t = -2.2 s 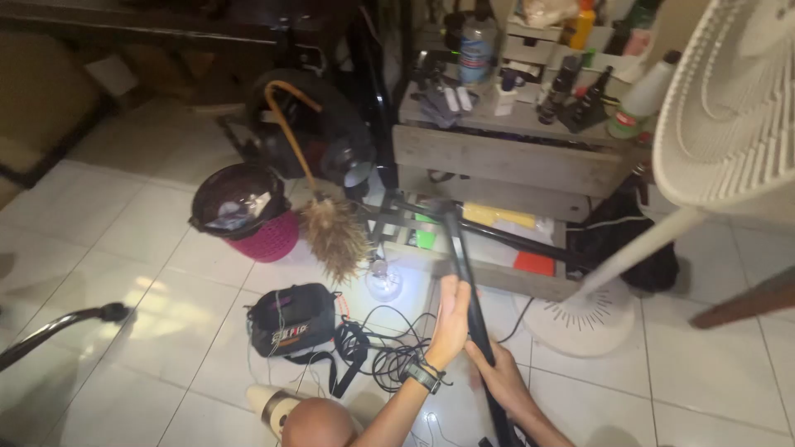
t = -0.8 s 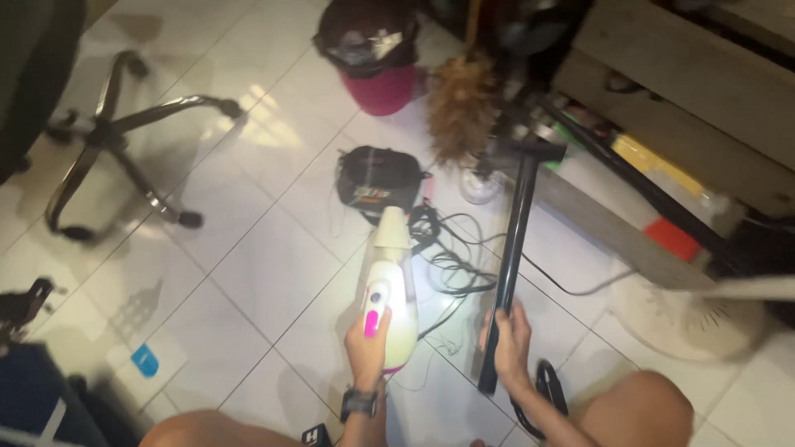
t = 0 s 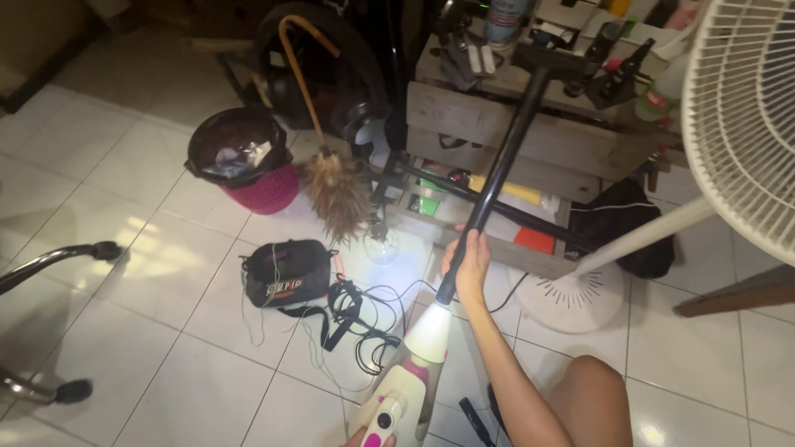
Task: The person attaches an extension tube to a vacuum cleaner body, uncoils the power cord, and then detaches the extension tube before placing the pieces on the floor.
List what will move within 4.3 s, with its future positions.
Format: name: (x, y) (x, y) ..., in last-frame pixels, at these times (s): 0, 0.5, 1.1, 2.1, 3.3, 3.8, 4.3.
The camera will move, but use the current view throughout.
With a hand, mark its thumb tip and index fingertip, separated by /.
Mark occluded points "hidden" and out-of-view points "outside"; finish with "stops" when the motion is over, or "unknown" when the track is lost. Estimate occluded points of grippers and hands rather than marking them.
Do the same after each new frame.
white and pink handheld vacuum cleaner: (402, 391) (399, 376) (399, 363) (408, 352) hidden hidden hidden
black extension tube with floor nozzle: (494, 180) (496, 183) (491, 156) (510, 128) outside outside hidden
left hand: (387, 424)/(378, 401) (380, 415)/(376, 390) (395, 404)/(390, 396) (410, 392)/(404, 383) unknown
right hand: (474, 230)/(459, 228) (474, 222)/(463, 218) (458, 218)/(451, 230) (449, 223)/(451, 241) unknown

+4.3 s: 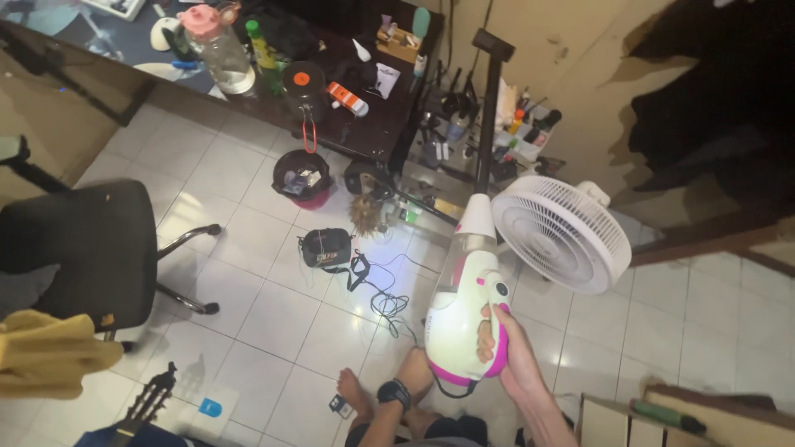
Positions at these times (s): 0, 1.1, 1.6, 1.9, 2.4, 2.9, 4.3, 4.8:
white and pink handheld vacuum cleaner: (468, 304) (393, 291) (383, 290) (376, 283) (391, 268) (405, 253) (407, 278) (408, 293)
black extension tube with floor nozzle: (488, 118) (442, 158) (415, 165) (433, 183) (442, 157) (445, 146) (429, 148) (421, 162)
black power cord: (391, 310) (391, 310) (391, 310) (391, 310) (391, 310) (391, 310) (391, 310) (324, 341)
left hand: (439, 359)/(439, 353) (385, 311)/(373, 313) (378, 324)/(371, 312) (375, 317)/(368, 304) (396, 297)/(391, 297) (406, 278)/(399, 279) (368, 283)/(380, 290) (333, 324)/(340, 303)
right hand: (496, 308)/(485, 317) (408, 310)/(398, 307) (385, 301)/(377, 316) (425, 231)/(431, 241) (412, 198)/(416, 203) (420, 184)/(425, 190) (416, 282)/(407, 286) (414, 293)/(407, 296)

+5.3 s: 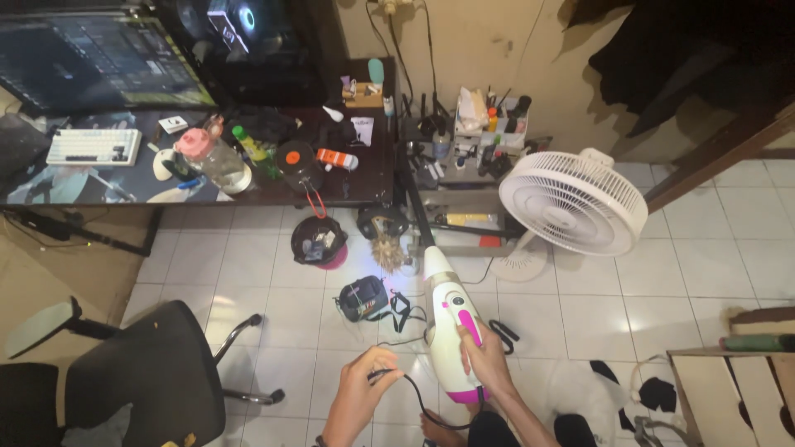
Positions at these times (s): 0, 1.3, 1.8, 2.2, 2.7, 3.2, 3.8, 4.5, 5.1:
white and pink handheld vacuum cleaner: (452, 325) (438, 200) (448, 217) (454, 277) (470, 345) (460, 306) (452, 238) (447, 209) (460, 288)
black extension tube with floor nozzle: (415, 202) (406, 103) (414, 122) (412, 169) (416, 209) (416, 186) (415, 135) (413, 117) (414, 177)
black power cord: (407, 382) (430, 300) (434, 313) (422, 351) (427, 370) (426, 351) (432, 311) (434, 299) (418, 349)
left hand: (400, 372)/(391, 364) (400, 268)/(396, 272) (405, 289)/(403, 292) (403, 313)/(401, 312) (410, 343)/(409, 341) (414, 316)/(411, 316) (416, 259)/(414, 260) (403, 244)/(402, 247) (396, 296)/(394, 297)
right hand: (460, 325)/(452, 326) (447, 194)/(441, 201) (455, 215)/(449, 218) (464, 276)/(458, 281) (486, 346)/(475, 351) (475, 305)/(465, 312) (465, 233)/(457, 242) (455, 201)/(449, 208) (474, 289)/(465, 295)

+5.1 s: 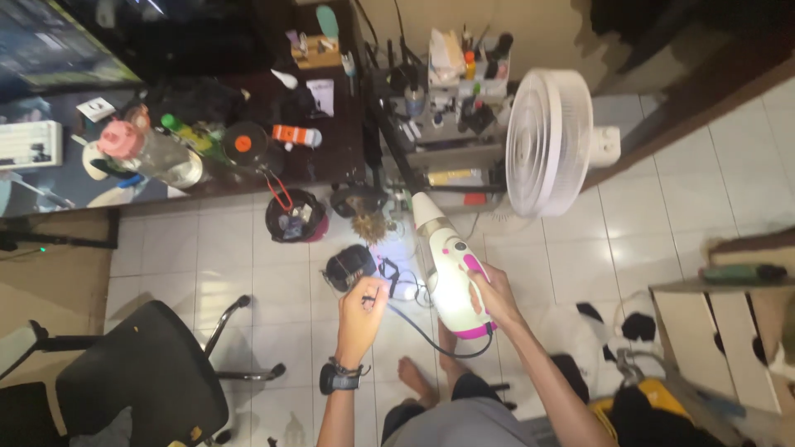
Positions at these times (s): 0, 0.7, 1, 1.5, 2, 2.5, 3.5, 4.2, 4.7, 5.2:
white and pink handheld vacuum cleaner: (453, 269) (442, 361) (439, 340) (431, 262) (417, 196) (417, 181) (450, 303) (451, 285) (432, 213) (429, 186)
black extension tube with floor nozzle: (396, 149) (387, 208) (384, 198) (384, 136) (377, 82) (375, 69) (393, 165) (391, 145) (394, 99) (395, 80)
black power cord: (412, 323) (390, 383) (384, 375) (397, 336) (418, 294) (415, 285) (414, 336) (422, 303) (436, 285) (443, 277)
left hand: (386, 288)/(384, 289) (382, 340)/(379, 337) (376, 339)/(374, 337) (370, 299)/(366, 300) (366, 275)/(365, 278) (365, 276)/(365, 278) (392, 287)/(391, 288) (409, 260)/(405, 265) (402, 249)/(399, 252) (401, 239)/(397, 242)
right hand: (469, 270)/(459, 276) (462, 371)/(449, 368) (456, 343)/(446, 345) (444, 260)/(435, 268) (425, 187)/(418, 194) (421, 170)/(417, 179) (466, 315)/(459, 308) (462, 289)/(456, 285) (445, 214)/(438, 210) (437, 182)/(430, 183)

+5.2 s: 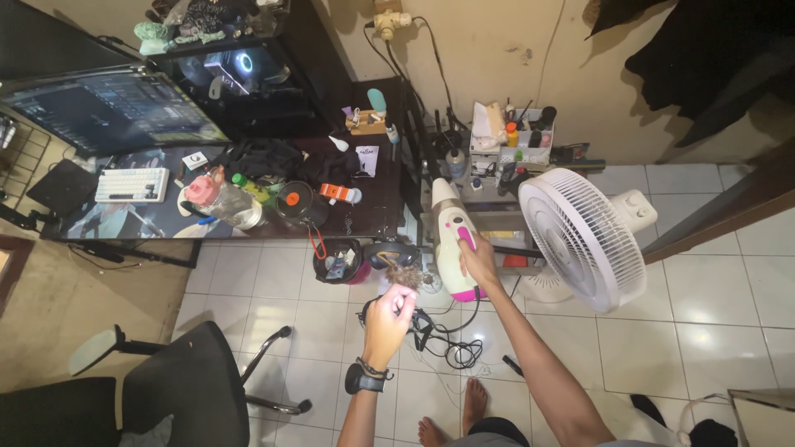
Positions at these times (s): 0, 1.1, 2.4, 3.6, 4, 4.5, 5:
white and pink handheld vacuum cleaner: (455, 243) (501, 395) outside outside outside outside outside
black extension tube with floor nozzle: (425, 147) (426, 228) (206, 367) (237, 376) (256, 384) (250, 391) (216, 393)
black power cord: (450, 338) (443, 424) (372, 443) (372, 443) (372, 443) (372, 443) outside
left hand: (413, 295)/(410, 297) (433, 375)/(432, 378) (262, 375)/(275, 384) (288, 392)/(303, 397) outside outside outside
right hand: (461, 240)/(456, 241) (527, 421)/(515, 407) outside outside outside outside outside

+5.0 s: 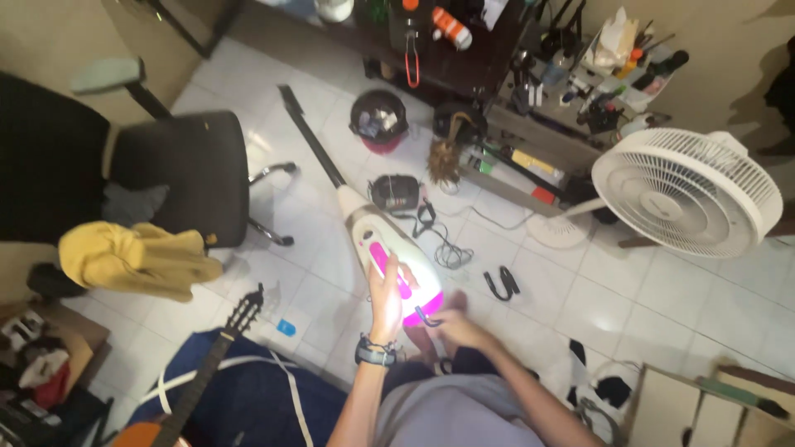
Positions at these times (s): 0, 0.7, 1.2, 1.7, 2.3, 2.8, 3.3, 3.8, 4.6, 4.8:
white and pink handheld vacuum cleaner: (390, 257) (465, 278) (485, 269) (484, 246) (450, 216) (456, 221) (414, 195) (372, 177) (374, 163) (368, 159)
black extension tube with floor nozzle: (313, 140) (424, 134) (427, 132) (425, 116) (376, 94) (383, 101) (333, 72) (285, 53) (286, 44) (276, 39)
black power cord: (431, 320) (546, 313) (574, 293) (572, 286) (545, 282) (540, 273) (502, 252) (458, 243) (450, 217) (445, 199)
left hand: (393, 255)/(401, 259) (455, 280)/(462, 283) (480, 280)/(488, 282) (478, 248)/(485, 251) (447, 215)/(455, 221) (453, 223)/(458, 222) (405, 202)/(414, 205) (364, 186)/(376, 193) (362, 171)/(381, 183) (357, 163)/(372, 171)
right hand: (435, 329)/(421, 321) (570, 278)/(595, 292) (578, 259)/(606, 264) (569, 246)/(593, 246) (552, 243)/(576, 248) (532, 231)/(557, 236) (501, 210)/(525, 215) (463, 200)/(487, 204) (446, 170)/(465, 174) (442, 159)/(461, 162)

